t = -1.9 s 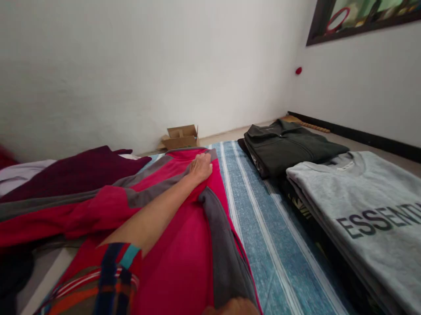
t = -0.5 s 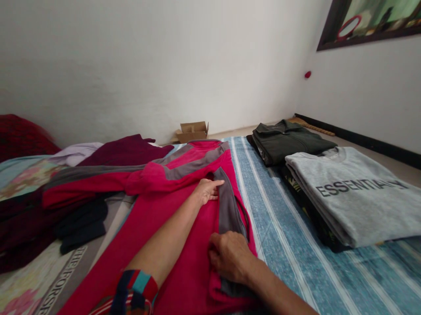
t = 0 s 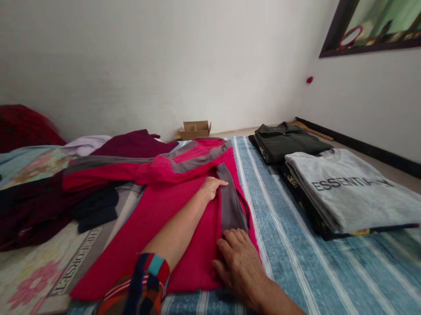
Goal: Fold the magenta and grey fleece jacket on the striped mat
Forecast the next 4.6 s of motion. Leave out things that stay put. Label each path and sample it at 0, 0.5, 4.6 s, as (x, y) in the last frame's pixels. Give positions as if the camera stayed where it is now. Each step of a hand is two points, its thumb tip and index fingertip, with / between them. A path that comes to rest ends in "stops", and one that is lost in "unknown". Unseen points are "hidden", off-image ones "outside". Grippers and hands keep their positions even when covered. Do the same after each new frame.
magenta and grey fleece jacket: (189, 201) (189, 202) (195, 195)
left hand: (231, 184)/(225, 181) (227, 174)/(222, 172) unknown
right hand: (214, 263)/(217, 251) (211, 289)/(214, 244) (217, 265)/(220, 255)

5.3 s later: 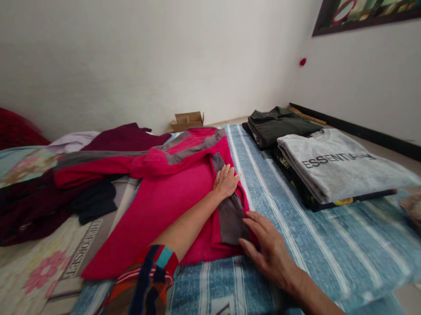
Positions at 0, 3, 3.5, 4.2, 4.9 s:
magenta and grey fleece jacket: (185, 188) (192, 172) (191, 174) (192, 172) (192, 176)
right hand: (245, 242)/(241, 223) (227, 162)/(227, 165) (226, 162)/(227, 163) (213, 165)/(213, 156) (213, 166)/(213, 157)

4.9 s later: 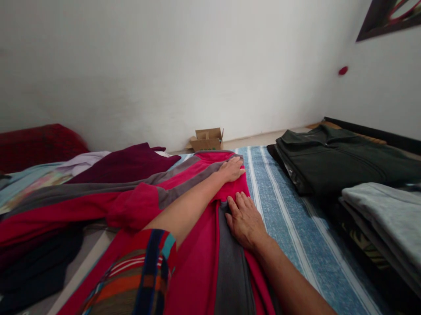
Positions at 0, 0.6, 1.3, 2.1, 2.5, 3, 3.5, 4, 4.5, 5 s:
magenta and grey fleece jacket: (196, 223) (189, 242) (175, 255) stops
left hand: (244, 171)/(242, 166) (228, 201)/(228, 190) outside/(245, 291) outside outside unknown
right hand: (226, 215)/(228, 197) (229, 216)/(228, 200) (231, 213)/(232, 199) (216, 300)/(222, 258) outside/(219, 280) outside/(217, 282) outside/(216, 288) outside/(217, 288) stops

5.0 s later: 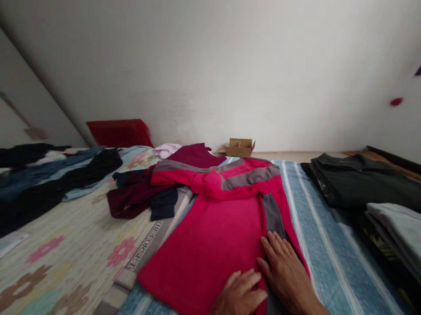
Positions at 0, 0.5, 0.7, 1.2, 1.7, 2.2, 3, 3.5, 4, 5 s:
left hand: outside/(264, 297) outside/(267, 297) outside/(267, 298) outside/(262, 296) (226, 267)/(229, 240) (197, 187)/(194, 188) (199, 187)/(196, 186) (198, 187)/(197, 182) (187, 182)/(185, 176) (183, 183)/(179, 179)
right hand: (260, 259)/(261, 239) (260, 259)/(261, 239) (260, 259)/(261, 239) (260, 258)/(261, 238) (258, 223)/(260, 213) (257, 203)/(261, 192) (259, 205)/(261, 194) (259, 205)/(262, 194) (258, 203)/(260, 192) (257, 201)/(257, 191)

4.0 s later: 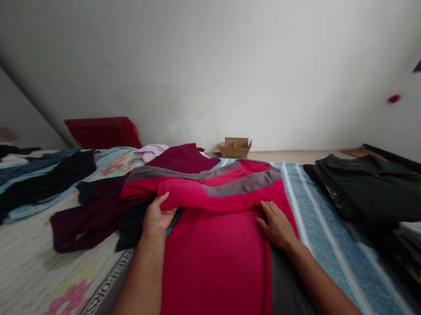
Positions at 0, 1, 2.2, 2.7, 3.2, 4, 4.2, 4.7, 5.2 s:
left hand: (169, 195)/(167, 187) (166, 196)/(161, 190) (239, 206)/(247, 201) (240, 202)/(247, 199) (243, 204)/(247, 205) (246, 205)/(248, 207) (246, 206)/(247, 208) (245, 206)/(247, 205) (256, 177)/(250, 176)
right hand: (258, 218)/(260, 203) (258, 216)/(257, 202) (258, 216)/(258, 202) (259, 206)/(259, 204) (261, 205)/(259, 207) (257, 206)/(255, 208) stops

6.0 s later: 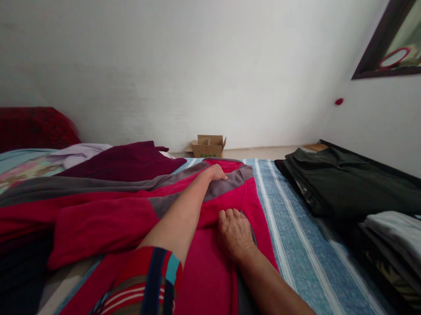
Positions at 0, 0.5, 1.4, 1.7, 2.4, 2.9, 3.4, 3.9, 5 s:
magenta and grey fleece jacket: (191, 241) (192, 240) (190, 245) (189, 249) (189, 254) (189, 255) stops
right hand: (225, 222)/(221, 222) (224, 221)/(221, 221) (224, 223)/(222, 223) (226, 225)/(223, 224) (231, 220)/(227, 219) (235, 220)/(235, 216) (235, 219)/(232, 214) (234, 219)/(233, 219) (227, 224)/(227, 230)

